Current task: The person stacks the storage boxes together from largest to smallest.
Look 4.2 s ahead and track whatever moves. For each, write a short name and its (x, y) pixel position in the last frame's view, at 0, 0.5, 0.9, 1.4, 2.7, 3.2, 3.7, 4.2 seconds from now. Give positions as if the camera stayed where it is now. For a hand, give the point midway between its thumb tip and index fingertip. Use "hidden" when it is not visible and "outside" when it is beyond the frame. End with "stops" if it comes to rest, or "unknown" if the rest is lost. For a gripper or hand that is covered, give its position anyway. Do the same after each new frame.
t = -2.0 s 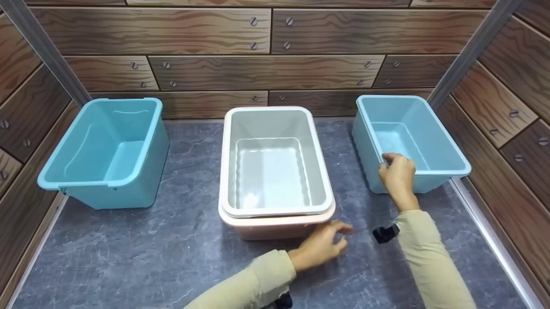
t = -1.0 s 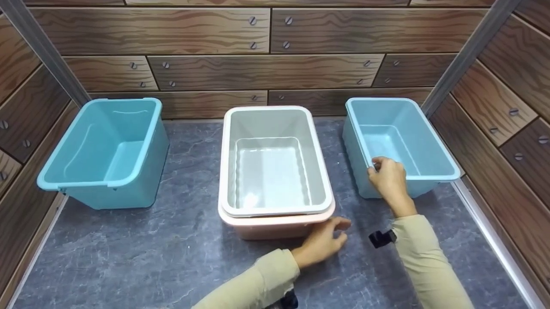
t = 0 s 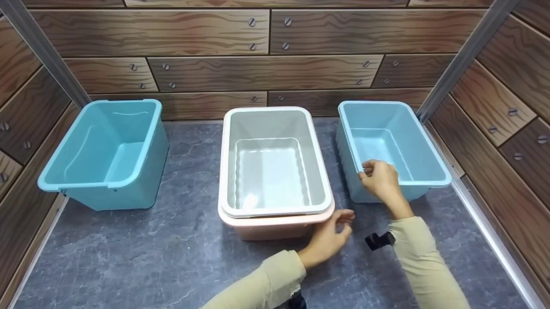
light blue plastic storage box: (389, 150) (385, 152) (382, 155) (378, 157) (375, 160) stops
left hand: (357, 223) (356, 220) (352, 216) (350, 217) (348, 205) (347, 198) (348, 195) (348, 192)
right hand: (367, 172) (360, 177) (356, 180) (352, 183) (350, 183) (364, 178) (380, 176) (402, 174)

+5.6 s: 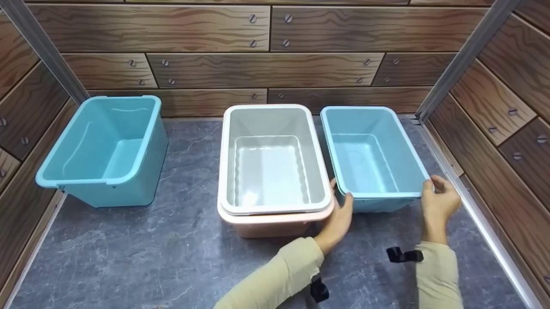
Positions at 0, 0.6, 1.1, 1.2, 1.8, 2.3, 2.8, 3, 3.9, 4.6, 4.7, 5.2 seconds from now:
light blue plastic storage box: (374, 157) (373, 159) (372, 161) (373, 161) (372, 160) (373, 161) (377, 161) (379, 161) (389, 156) stops
left hand: (347, 189) (346, 191) (346, 191) (346, 190) (345, 188) (347, 189) (352, 190) (355, 190) (363, 187) (362, 184) (361, 184) (357, 183)
right hand: (434, 182) (434, 185) (432, 184) (432, 182) (428, 178) (429, 178) (434, 178) (435, 176) (450, 177) (452, 172) stops

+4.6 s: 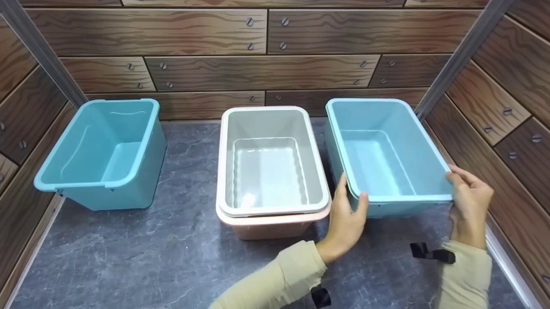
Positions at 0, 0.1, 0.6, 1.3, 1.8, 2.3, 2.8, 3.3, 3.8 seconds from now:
left hand: (360, 185) (359, 185) (355, 184) (352, 183) (352, 178) (346, 172) stops

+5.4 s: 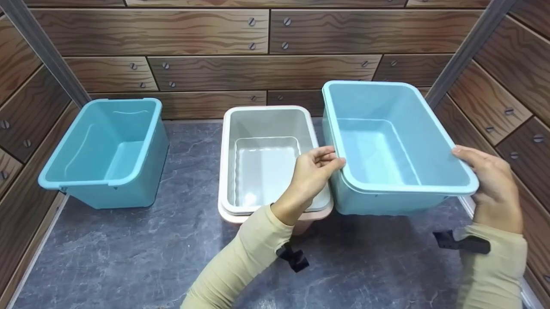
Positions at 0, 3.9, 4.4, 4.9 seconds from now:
light blue plastic storage box: (394, 144) (389, 132) (386, 130) (383, 130)
left hand: (347, 160) (339, 143) (333, 144) (329, 143)
right hand: (456, 153) (455, 139) (451, 138) (448, 137)

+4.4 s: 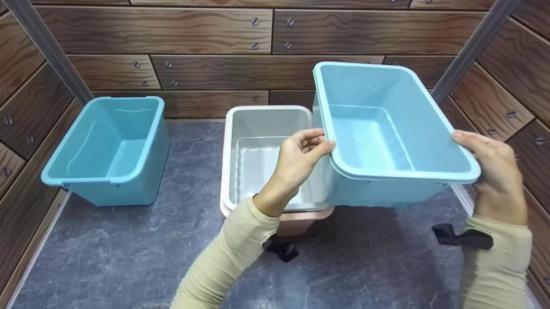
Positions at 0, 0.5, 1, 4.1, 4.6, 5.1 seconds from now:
light blue plastic storage box: (388, 130) (385, 130) (384, 133) (355, 130) (351, 130) (347, 131)
left hand: (336, 144) (332, 143) (328, 141) (296, 131) (292, 132) (287, 133)

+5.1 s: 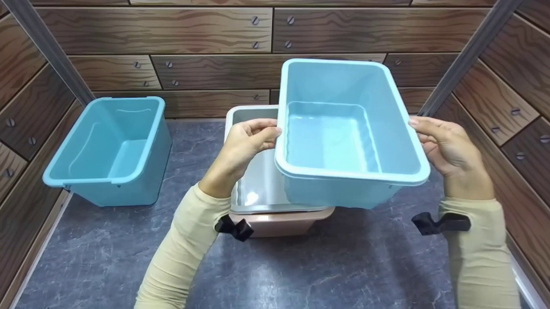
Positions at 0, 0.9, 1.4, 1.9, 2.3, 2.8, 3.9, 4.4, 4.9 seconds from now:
light blue plastic storage box: (348, 130) (343, 131) (338, 130) (328, 128) (322, 128) (310, 128) (289, 125) (285, 129) (282, 133)
left hand: (287, 133) (281, 134) (276, 132) (269, 131) (263, 130) (252, 130) (235, 132) (239, 135) (237, 143)
right hand: (412, 128) (408, 124) (404, 122) (396, 121) (389, 120) (376, 120) (350, 126) (347, 130) (342, 134)

